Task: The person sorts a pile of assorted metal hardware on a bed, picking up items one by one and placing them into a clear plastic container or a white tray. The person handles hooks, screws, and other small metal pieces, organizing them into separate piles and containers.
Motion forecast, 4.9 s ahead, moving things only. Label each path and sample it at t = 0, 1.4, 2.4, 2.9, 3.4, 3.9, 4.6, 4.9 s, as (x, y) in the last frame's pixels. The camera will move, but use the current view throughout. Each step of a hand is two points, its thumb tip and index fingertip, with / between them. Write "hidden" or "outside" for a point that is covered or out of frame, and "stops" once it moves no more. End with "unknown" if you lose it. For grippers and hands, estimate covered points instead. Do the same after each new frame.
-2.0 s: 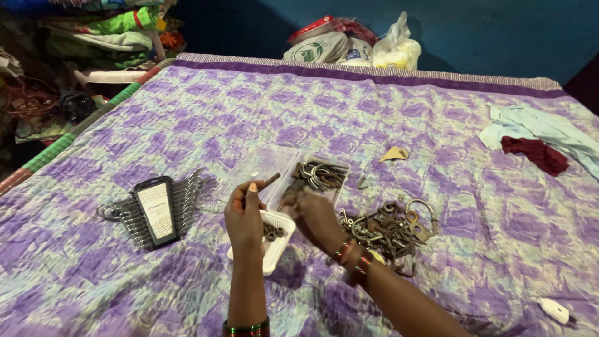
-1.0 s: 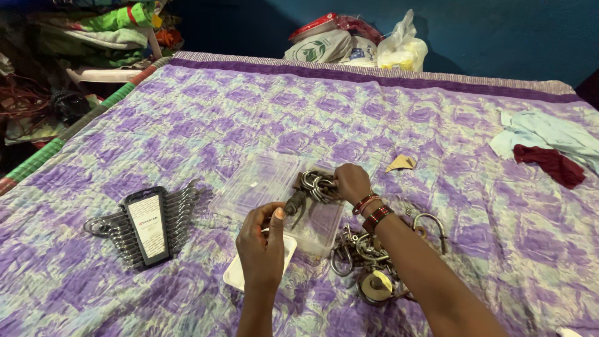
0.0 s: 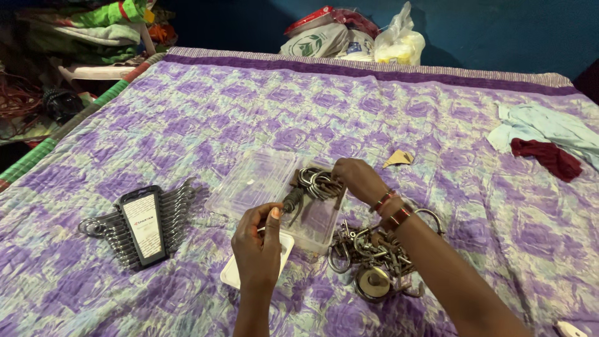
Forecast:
rusty bolt with washers: hidden hidden hidden (396, 244) (390, 259) (387, 260) stops
left hand: (276, 210)/(280, 207) (337, 240)/(335, 238) (360, 266)/(352, 260) (376, 268)/(365, 242) (394, 279)/(385, 253) (376, 271)/(375, 259) (401, 278)/(386, 243) (398, 275)/(393, 251)
right hand: (335, 176)/(334, 178) (388, 237)/(390, 233) (402, 255)/(392, 249) (420, 246)/(411, 240) (409, 261)/(398, 251) (403, 272)/(397, 250) (400, 259)/(383, 255) (405, 255)/(389, 253)

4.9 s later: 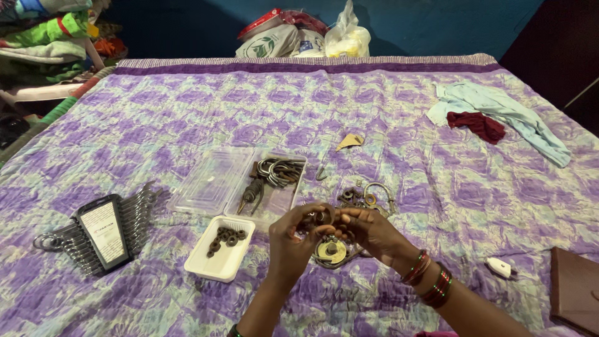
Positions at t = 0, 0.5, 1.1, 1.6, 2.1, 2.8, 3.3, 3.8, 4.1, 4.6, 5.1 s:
rusty bolt with washers: (323, 217) (331, 218) (330, 222) (328, 222) (327, 225) (331, 229) (330, 221) (327, 219) (332, 223) (334, 223) (299, 199)
left hand: (330, 226)/(323, 206) (328, 226)/(323, 214) (332, 225)/(319, 224) (326, 218)/(316, 217) (321, 217)/(312, 227) (329, 227)/(334, 218) (331, 233)/(330, 220) (331, 224)/(327, 218) (330, 229)/(329, 224) (332, 230)/(327, 228) (300, 239)/(292, 240)
right hand: (345, 215)/(332, 217) (347, 213)/(336, 209) (338, 233)/(329, 223) (334, 234)/(335, 229) (330, 237)/(338, 230) (330, 238)/(330, 238) (332, 231)/(334, 217) (340, 226)/(334, 211) (341, 228)/(338, 216) (337, 226)/(336, 215) (304, 205)/(303, 201)

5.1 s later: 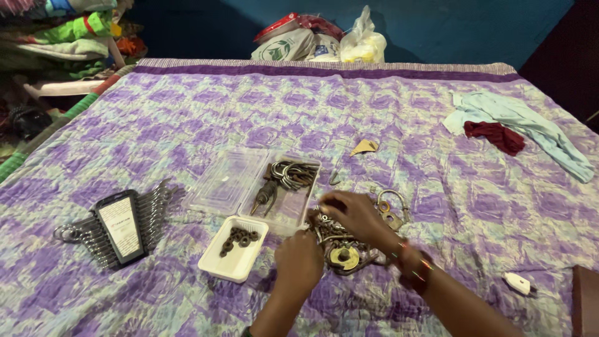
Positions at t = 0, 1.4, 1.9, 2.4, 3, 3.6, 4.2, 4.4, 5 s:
thin metal screw: hidden hidden hidden hidden hidden (313, 213) (311, 155) hidden hidden
left hand: (318, 244)/(310, 245) (292, 233)/(281, 232) (295, 233)/(284, 232) (307, 235)/(297, 229) (294, 231)/(287, 224) (283, 221)/(272, 218) (281, 223)/(271, 219) (284, 225)/(274, 219) (314, 244)/(304, 233)
right hand: (324, 210)/(323, 206) (344, 216)/(340, 214) (317, 225)/(315, 224) (365, 226)/(362, 219) (325, 239)/(332, 239) (318, 216)/(318, 214) (312, 155)/(310, 155) (340, 167)/(339, 166) (360, 230)/(365, 217)

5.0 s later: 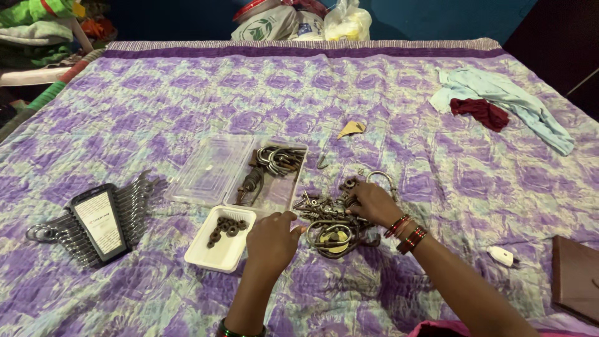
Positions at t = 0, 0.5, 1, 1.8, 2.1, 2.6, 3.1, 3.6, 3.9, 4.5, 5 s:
small silver screw: hidden hidden (203, 202) hidden hidden hidden hidden hidden hidden (190, 214) (208, 209)
small dark metal fitting: (349, 198) (329, 177) (246, 181) hidden hidden hidden hidden hidden hidden hidden hidden
large rusty nut: (350, 183) (350, 183) (350, 183) (350, 183) (350, 183) (350, 183) (350, 183) (352, 181) (343, 175) (219, 237) (225, 246)
left hand: (303, 229)/(293, 218) (277, 219)/(267, 208) (209, 200)/(202, 200) (240, 204)/(232, 202) (293, 220)/(283, 212) (296, 221)/(285, 213) (294, 223)/(284, 214) (295, 222)/(284, 213) (240, 205)/(234, 203) (200, 208)/(194, 211) (217, 204)/(209, 205)
right hand: (349, 212)/(353, 199) (332, 180)/(335, 178) (248, 175)/(255, 181) (346, 141)/(348, 151) (361, 186)/(364, 192) (358, 196)/(359, 195) (392, 183)/(395, 185) (357, 182)/(351, 180) (340, 176)/(343, 173) (229, 245)/(231, 240) (343, 178)/(338, 174)

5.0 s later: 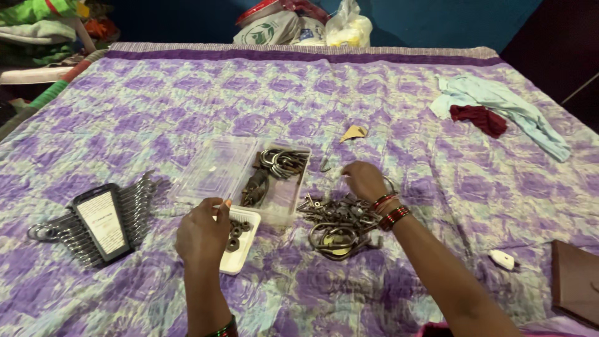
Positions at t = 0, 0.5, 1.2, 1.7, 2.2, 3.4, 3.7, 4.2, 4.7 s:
small silver screw: (217, 207) (224, 205) (230, 205) (234, 204) hidden hidden hidden hidden hidden
short rusty bolt: hidden (338, 176) (288, 133) hidden hidden hidden hidden hidden hidden
small metal hook: hidden hidden hidden hidden hidden hidden hidden (329, 168) (276, 157)
left hand: (227, 202)/(218, 203) (233, 203)/(224, 202) (235, 203)/(226, 199) (243, 204)/(234, 200) (266, 208)/(254, 203) (277, 211)/(264, 206) (282, 216)/(270, 208) (269, 211)/(259, 205) (245, 205)/(235, 200)
right hand: (349, 178)/(344, 174) (342, 176)/(337, 171) (288, 135)/(283, 132) (322, 154)/(318, 153) (278, 147)/(272, 147) (381, 157)/(381, 154) (369, 166)/(368, 163) (334, 165)/(333, 166) (278, 159)/(279, 159)

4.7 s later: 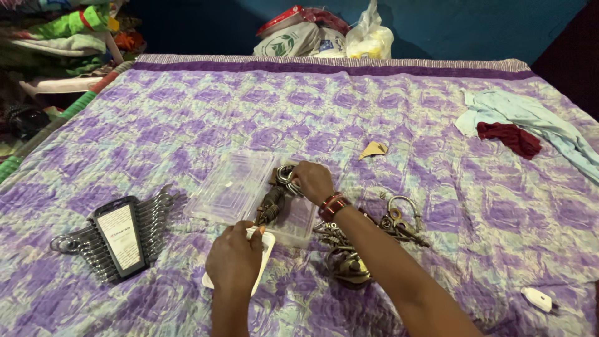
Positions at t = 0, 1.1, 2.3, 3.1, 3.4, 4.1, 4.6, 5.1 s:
curved steel U-bolt hook: (405, 198) (403, 197) (345, 236) (360, 243) (369, 249) (298, 213) (204, 207) (202, 211)
small metal washer: hidden hidden hidden hidden hidden (407, 237) (378, 230) (232, 286)
left hand: (259, 231)/(249, 224) (282, 236)/(270, 229) (334, 233)/(336, 232) (346, 237)/(345, 244) (354, 245)/(352, 249) (285, 216)/(287, 216) (188, 219)/(200, 219) (190, 222)/(202, 222)
right hand: (293, 179)/(294, 179) (409, 197)/(405, 194) (357, 246)/(345, 254) (413, 250)/(394, 258) (412, 236)/(405, 229) (406, 237)/(409, 230) (376, 235)/(380, 225) (236, 269)/(229, 270)

